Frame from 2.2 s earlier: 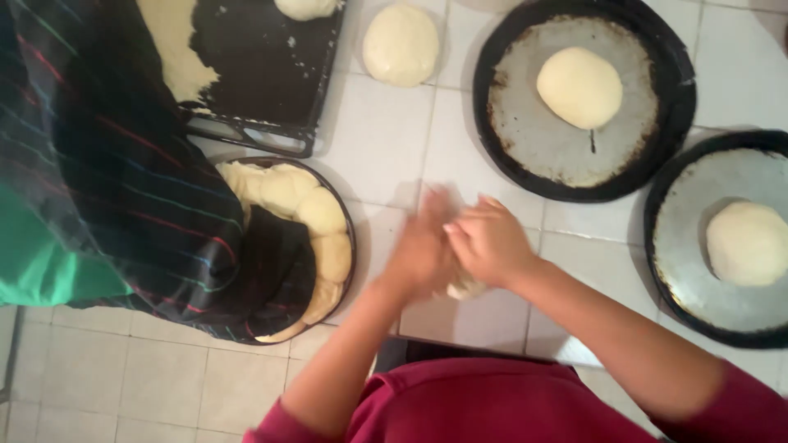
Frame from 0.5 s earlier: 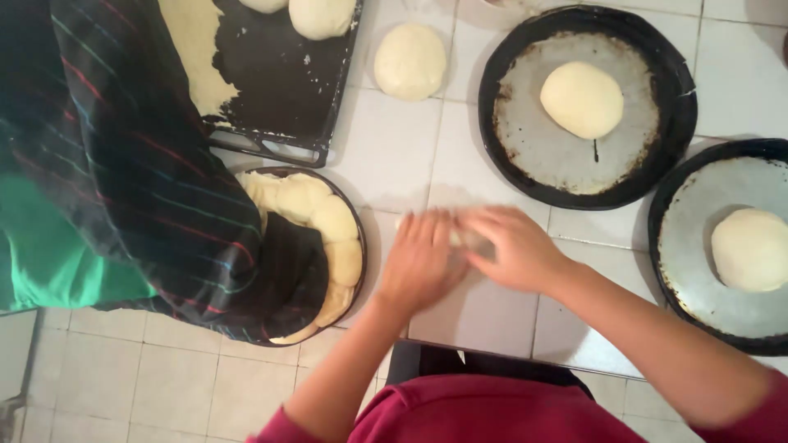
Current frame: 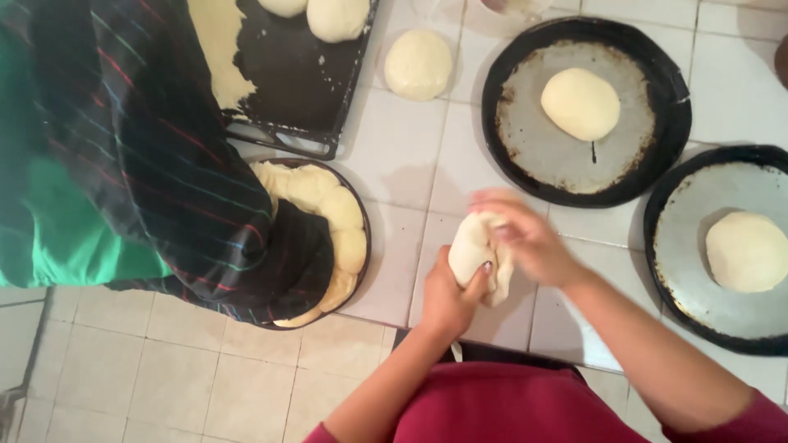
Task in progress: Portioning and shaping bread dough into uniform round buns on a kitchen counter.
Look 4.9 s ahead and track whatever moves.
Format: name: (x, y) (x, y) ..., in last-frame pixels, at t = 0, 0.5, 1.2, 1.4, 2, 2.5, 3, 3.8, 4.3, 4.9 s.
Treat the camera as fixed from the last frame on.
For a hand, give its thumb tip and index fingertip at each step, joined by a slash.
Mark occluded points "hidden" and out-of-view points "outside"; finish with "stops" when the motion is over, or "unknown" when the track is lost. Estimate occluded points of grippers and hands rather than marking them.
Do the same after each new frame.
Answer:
kneaded dough ball: (480, 256) (457, 233) (473, 217) (469, 203) (471, 271) (462, 285) (486, 277) (447, 260) (450, 282) (480, 254)
left hand: (483, 273)/(462, 251) (431, 239)/(408, 213) (479, 179)/(468, 146) (471, 197)/(468, 167) (482, 294)/(458, 258) (480, 305)/(444, 259) (463, 291)/(443, 259) (454, 284)/(436, 280) (446, 261)/(457, 269) (451, 218)/(461, 213)
right hand: (486, 241)/(471, 227) (446, 169)/(443, 140) (475, 193)/(484, 155) (471, 207)/(479, 167) (490, 282)/(489, 238) (454, 245)/(465, 239) (476, 302)/(467, 280) (435, 203)/(441, 180) (479, 307)/(471, 287) (514, 232)/(507, 218)

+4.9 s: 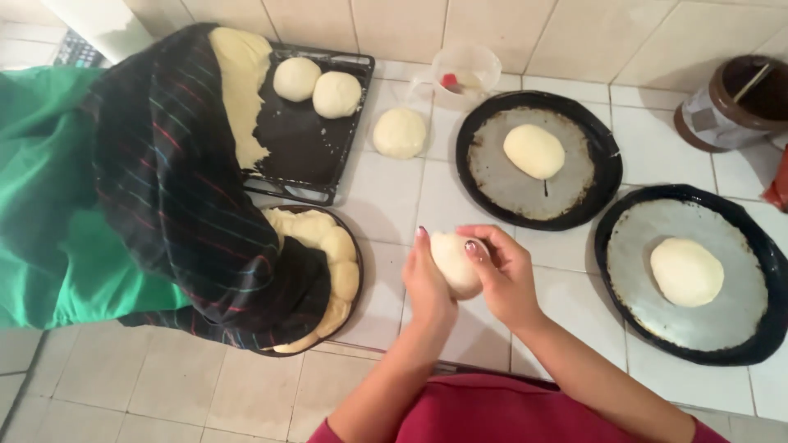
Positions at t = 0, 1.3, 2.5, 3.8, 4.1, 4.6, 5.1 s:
kneaded dough ball: (456, 262) (553, 175) (590, 218) (309, 96) (317, 99) (301, 108) (301, 108)
left hand: (430, 234)/(440, 235) (504, 244)/(477, 155) (484, 169)/(542, 146) (309, 110)/(308, 120) (308, 113)/(304, 121) (287, 150)/(291, 150) (315, 127)/(292, 133)
right hand: (480, 237)/(474, 229) (602, 185)/(526, 154) (482, 301)/(597, 173) (480, 263)/(489, 232) (475, 265)/(482, 237) (463, 253)/(462, 245) (469, 255)/(468, 251)

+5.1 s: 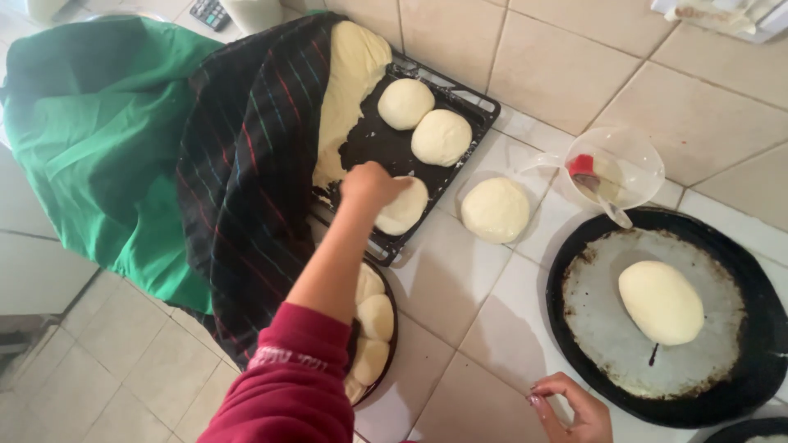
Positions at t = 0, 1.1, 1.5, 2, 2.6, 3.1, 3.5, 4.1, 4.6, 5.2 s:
round dough ball: (496, 209) (521, 206) (500, 215) (498, 231) (387, 141) (384, 151) stops
black striped cloth: (252, 185) (252, 185) (252, 185) (252, 185) (252, 185) (252, 185) (242, 156) (243, 162) (238, 197) (216, 185)
left hand: (410, 176)/(384, 172) (535, 218)/(521, 170) (528, 218)/(503, 173) (498, 249)/(498, 215) (399, 137)/(381, 118) (380, 129)/(356, 129) (295, 134)/(264, 108) (301, 151)/(274, 124) (242, 138)/(176, 103) (195, 133)/(160, 83)
right hand: (537, 396)/(538, 392) (527, 392)/(530, 390) (538, 399)/(541, 398) (528, 399)/(530, 398) (525, 400)/(527, 397) (530, 398)/(532, 397) (525, 392)/(528, 389) (524, 394)/(526, 391) (545, 375)/(544, 368) (282, 218)/(288, 202)

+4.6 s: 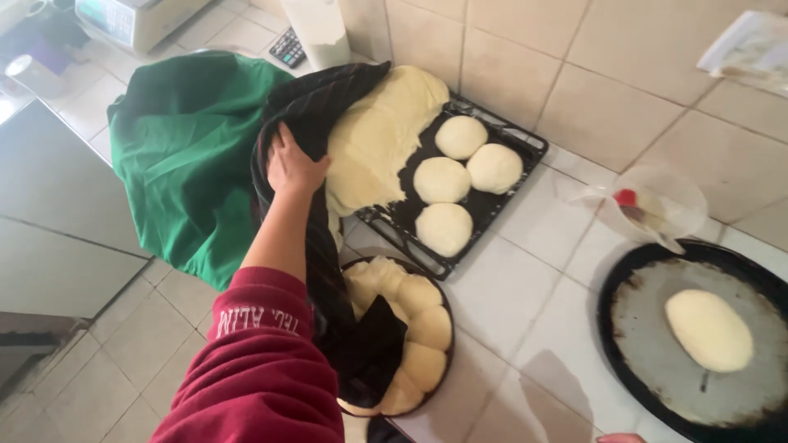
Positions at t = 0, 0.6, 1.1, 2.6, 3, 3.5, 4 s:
black striped cloth: (308, 209) (238, 153) (216, 123) (246, 129) stops
large mass of dough: (379, 135) (379, 135) (370, 113) (377, 135) (352, 112) (323, 84) (351, 18)
left hand: (326, 156)/(276, 121) (281, 148)/(261, 103) (272, 136)/(260, 101) (356, 175)/(353, 155) (326, 124)/(321, 112) (295, 69)/(286, 58) (183, 32)/outside
right hand: (587, 416)/(586, 408) (360, 231)/(366, 217) (332, 168)/(328, 147) (358, 185)/(378, 168) (334, 137)/(349, 121) (313, 77)/(325, 66) (251, 20)/outside

